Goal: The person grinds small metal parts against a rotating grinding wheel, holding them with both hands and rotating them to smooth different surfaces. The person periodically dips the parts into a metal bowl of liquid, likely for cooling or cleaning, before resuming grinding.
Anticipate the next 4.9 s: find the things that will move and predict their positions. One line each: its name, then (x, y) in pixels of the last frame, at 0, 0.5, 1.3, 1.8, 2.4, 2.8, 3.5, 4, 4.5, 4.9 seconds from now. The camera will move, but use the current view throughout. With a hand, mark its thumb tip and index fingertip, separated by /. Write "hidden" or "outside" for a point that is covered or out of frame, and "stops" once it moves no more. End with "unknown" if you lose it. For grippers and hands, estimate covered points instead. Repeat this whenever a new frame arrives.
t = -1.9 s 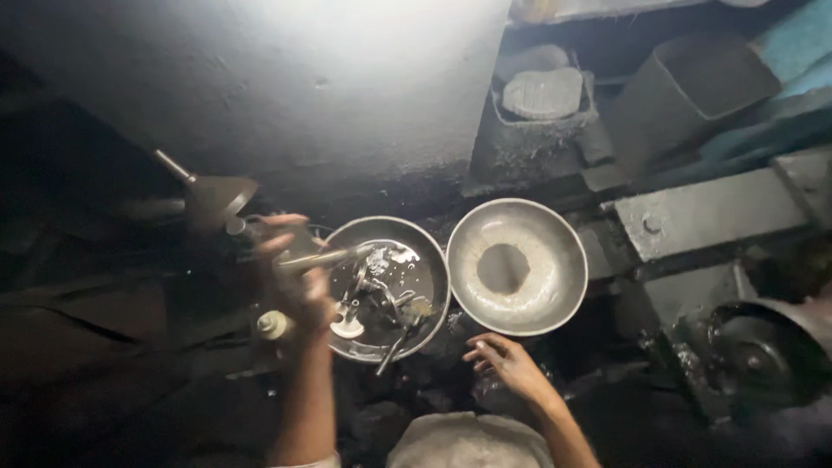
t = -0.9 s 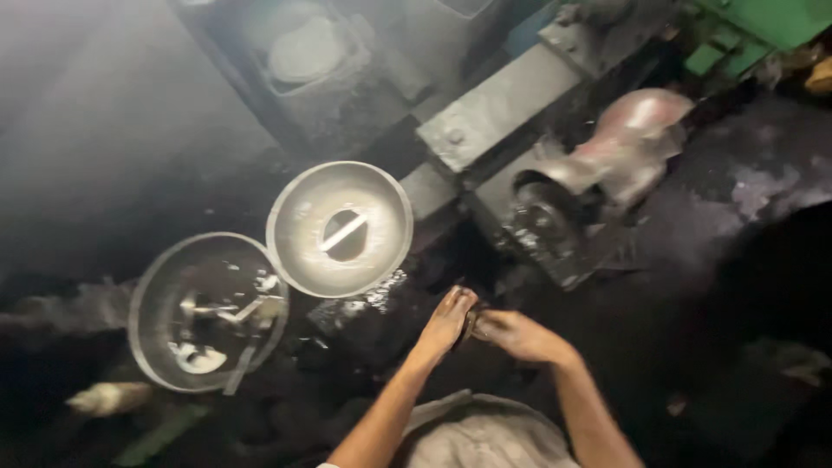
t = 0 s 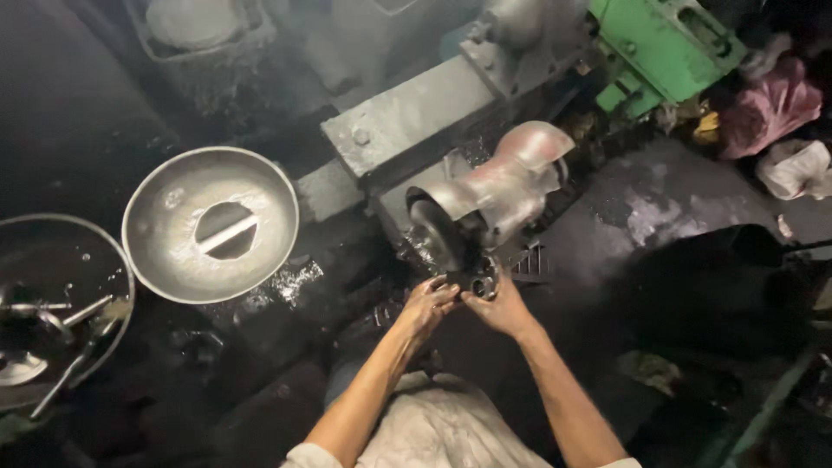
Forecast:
steel crankshaft half (disc with shaft): (476, 281) (473, 281) (457, 278) (439, 339) (443, 285) (452, 282) (492, 299) (468, 306) (453, 286) (471, 293)
left hand: (454, 284)/(448, 274) (452, 291)/(455, 284) (442, 297)/(447, 289) (411, 343)/(413, 324) (432, 292)/(435, 277) (446, 283)/(446, 283) (483, 309)/(478, 302) (457, 325)/(459, 302) (443, 294)/(449, 283) (459, 309)/(464, 303)
right hand: (463, 293)/(482, 252) (466, 293)/(472, 268) (458, 298)/(459, 287) (444, 355)/(431, 317) (445, 298)/(436, 300) (457, 294)/(445, 291) (486, 315)/(470, 308) (467, 325)/(450, 314) (458, 292)/(438, 293) (474, 302)/(451, 302)

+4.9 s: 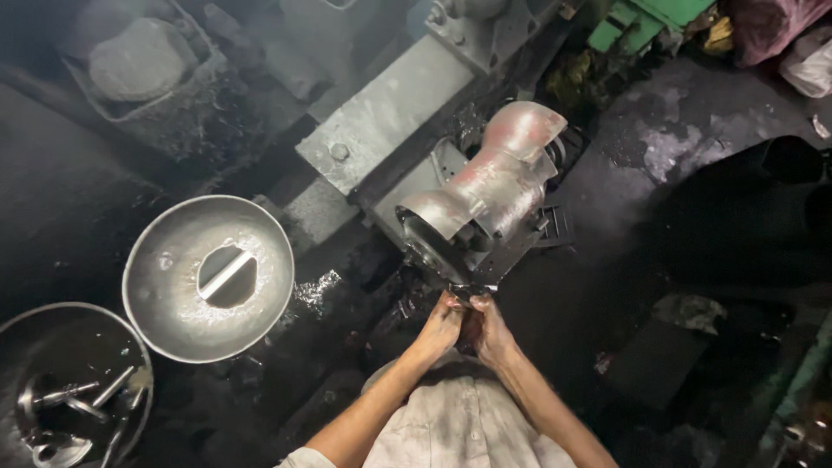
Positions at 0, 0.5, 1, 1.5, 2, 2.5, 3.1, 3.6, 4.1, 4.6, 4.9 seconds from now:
steel crankshaft half (disc with shaft): (471, 290) (497, 340) (444, 302) (500, 326) (464, 288) (484, 327) (473, 290) (476, 284) (485, 313) (476, 294) (487, 291)
left hand: (462, 307)/(466, 300) (459, 331)/(482, 308) (439, 313)/(440, 298) (464, 343)/(476, 318) (440, 301)/(444, 308) (452, 331)/(458, 303) (454, 311)/(459, 304) (453, 297)/(453, 285) (455, 317)/(455, 300) (459, 307)/(462, 295) (463, 304)/(468, 292)
right hand: (474, 302)/(451, 305) (512, 372)/(497, 347) (454, 304)/(440, 306) (490, 356)/(490, 323) (451, 307)/(456, 292) (475, 351)/(473, 322) (468, 315)/(471, 290) (465, 306)/(474, 272) (470, 356)/(484, 295) (467, 317)/(475, 273) (476, 316)/(489, 269)

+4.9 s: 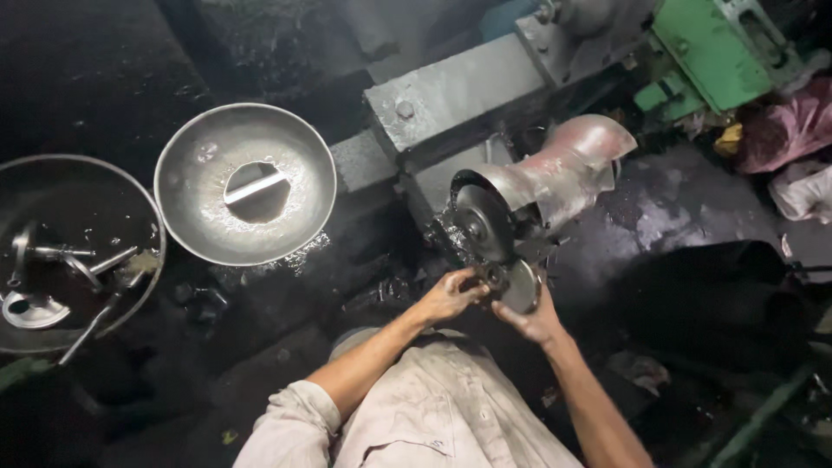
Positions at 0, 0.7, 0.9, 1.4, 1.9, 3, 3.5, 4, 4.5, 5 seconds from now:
steel crankshaft half (disc with shaft): (512, 285) (488, 281) (483, 281) (489, 281) (488, 271) (476, 273) (487, 280) (490, 286) (484, 276) (483, 279)
left hand: (486, 290)/(492, 282) (473, 288)/(474, 281) (462, 299)/(461, 292) (479, 283)/(478, 278) (482, 267)/(477, 270) (466, 275)/(463, 288) (474, 277)/(474, 287) (457, 285)/(460, 289) (455, 279)/(456, 278) (460, 278)/(456, 282)
right hand: (497, 305)/(518, 266) (487, 294)/(488, 274) (487, 298)/(475, 285) (534, 282)/(483, 275) (531, 265)/(470, 261) (518, 270)/(470, 280) (527, 273)/(477, 281) (541, 263)/(494, 294) (503, 255)/(486, 283) (503, 267)/(479, 284)

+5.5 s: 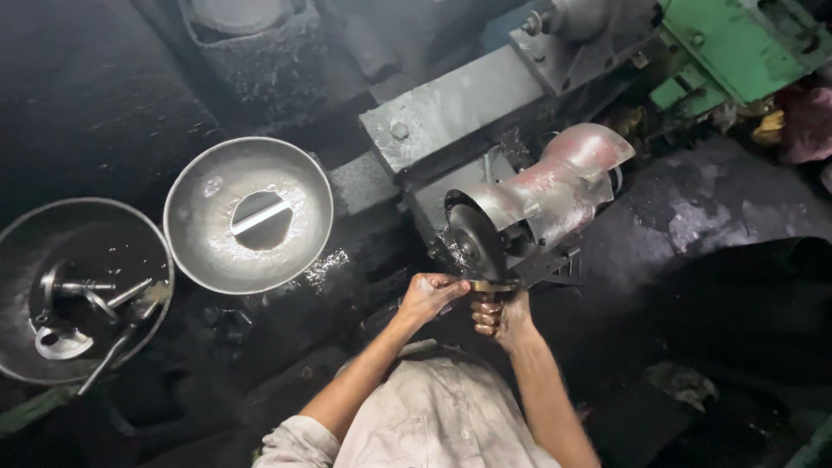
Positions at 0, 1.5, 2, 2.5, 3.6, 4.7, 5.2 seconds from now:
steel crankshaft half (disc with shaft): (491, 285) (515, 320) (513, 288) (505, 299) (507, 308) (491, 310) (491, 302)
left hand: (464, 286)/(462, 288) (491, 326)/(492, 320) (491, 303)/(500, 303) (485, 317)/(493, 316) (491, 304)/(484, 307) (460, 320)/(466, 316) (470, 299)/(468, 303)
right hand: (504, 272)/(489, 294) (516, 340)/(518, 297) (518, 312)/(519, 270) (511, 321)/(504, 289) (530, 307)/(495, 294) (518, 319)/(513, 319) (516, 299)/(497, 289)

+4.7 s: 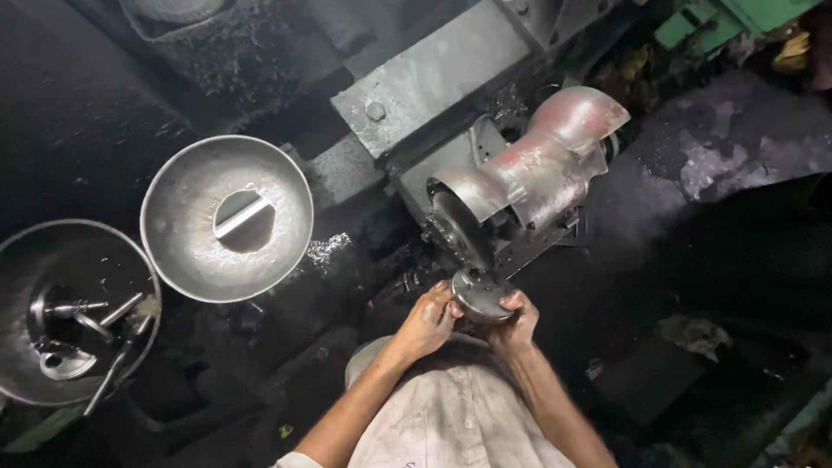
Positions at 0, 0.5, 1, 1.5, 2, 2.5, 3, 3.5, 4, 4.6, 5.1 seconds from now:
steel crankshaft half (disc with shaft): (482, 296) (482, 287) (469, 283) (493, 287) (497, 284) (503, 294) (491, 283) (509, 278) (483, 300) (475, 271) (480, 270)
left hand: (451, 311)/(456, 307) (460, 289)/(458, 292) (446, 288)/(449, 298) (468, 290)/(471, 292) (471, 281)/(474, 283) (472, 292)/(476, 296) (468, 291)/(467, 293) (478, 286)/(483, 291) (460, 308)/(469, 279) (455, 274)/(457, 267) (454, 276)/(460, 269)
right hand: (511, 301)/(506, 302) (508, 281)/(489, 272) (494, 284)/(452, 285) (513, 301)/(476, 288) (526, 285)/(482, 273) (524, 302)/(478, 292) (474, 315)/(484, 278) (487, 307)/(492, 273) (529, 274)/(480, 291) (517, 255)/(471, 285) (521, 254)/(482, 287)

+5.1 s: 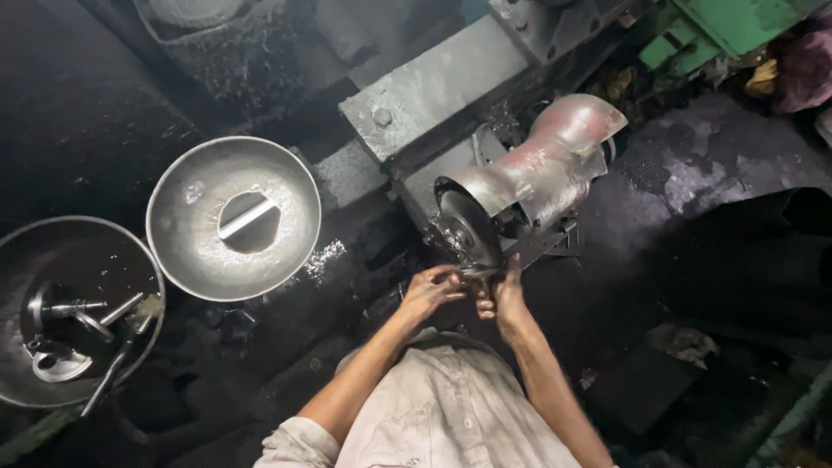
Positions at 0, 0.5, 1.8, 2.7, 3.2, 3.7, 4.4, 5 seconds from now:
steel crankshaft half (disc with shaft): (480, 273) (486, 300) (499, 272) (514, 290) (486, 275) (465, 273) (464, 281) (456, 287)
left hand: (455, 279)/(459, 273) (457, 312)/(468, 277) (472, 287)/(477, 281) (479, 299)/(486, 287) (460, 287)/(471, 267) (450, 282)/(455, 277) (459, 291)/(453, 283) (457, 298)/(452, 289)
right hand: (521, 256)/(483, 289) (527, 297)/(493, 296) (486, 294)/(490, 260) (497, 311)/(513, 276) (493, 279)/(482, 289) (472, 284)/(468, 289) (478, 298)/(476, 301) (474, 290)/(474, 306)

